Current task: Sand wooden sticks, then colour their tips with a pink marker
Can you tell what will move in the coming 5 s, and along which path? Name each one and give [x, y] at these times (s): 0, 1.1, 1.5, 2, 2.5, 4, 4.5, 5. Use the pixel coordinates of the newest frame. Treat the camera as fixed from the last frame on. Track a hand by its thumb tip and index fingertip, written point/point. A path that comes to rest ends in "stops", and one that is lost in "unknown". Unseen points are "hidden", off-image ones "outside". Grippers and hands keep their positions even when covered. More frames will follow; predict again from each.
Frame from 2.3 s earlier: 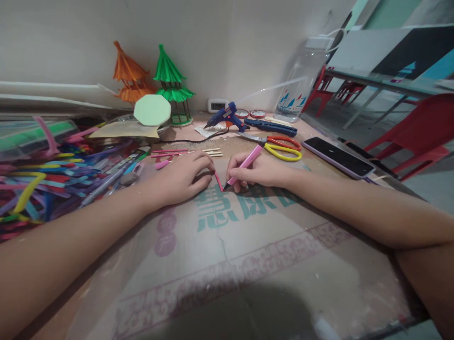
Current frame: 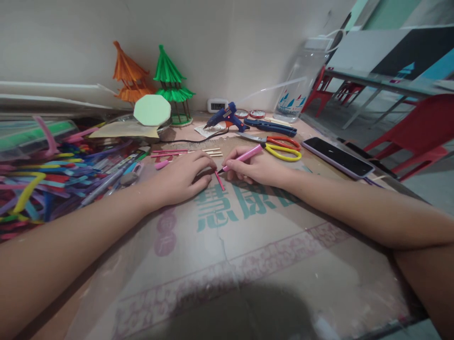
pink marker: [243, 158] [243, 159] [243, 161] [243, 162] [243, 163] [252, 146] stops
pink-coloured wooden stick: [219, 180] [219, 181] [219, 179] [219, 181] [218, 180] [180, 149] hidden hidden
left hand: [212, 176]/[216, 173] [212, 176]/[217, 174] [212, 176]/[216, 173] [212, 176]/[217, 174] [212, 176]/[217, 173] [171, 150]/[177, 148] [187, 153]/[185, 156] [182, 153]/[181, 157]
right hand: [222, 163]/[227, 168] [223, 166]/[228, 172] [224, 167]/[229, 173] [224, 169]/[230, 175] [223, 172]/[228, 177] [234, 144]/[237, 153] [233, 146]/[236, 155] [232, 146]/[235, 156]

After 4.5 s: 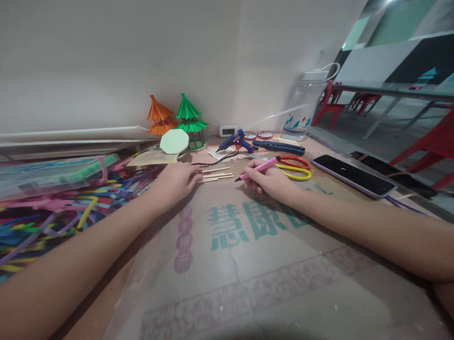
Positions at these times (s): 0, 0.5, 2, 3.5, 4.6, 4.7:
pink marker: [258, 169] [257, 170] [254, 188] [252, 178] [249, 175] [249, 175]
plain wooden stick: [215, 176] [213, 177] [234, 214] [239, 211] [236, 205] [236, 205]
left hand: [202, 176]/[200, 178] [198, 176]/[197, 178] [224, 198]/[228, 201] [228, 212]/[241, 208] [228, 215]/[240, 212] [228, 215]/[241, 212]
right hand: [242, 169]/[246, 177] [241, 170]/[245, 178] [234, 190]/[235, 197] [237, 183]/[242, 187] [235, 182]/[238, 185] [235, 182]/[238, 184]

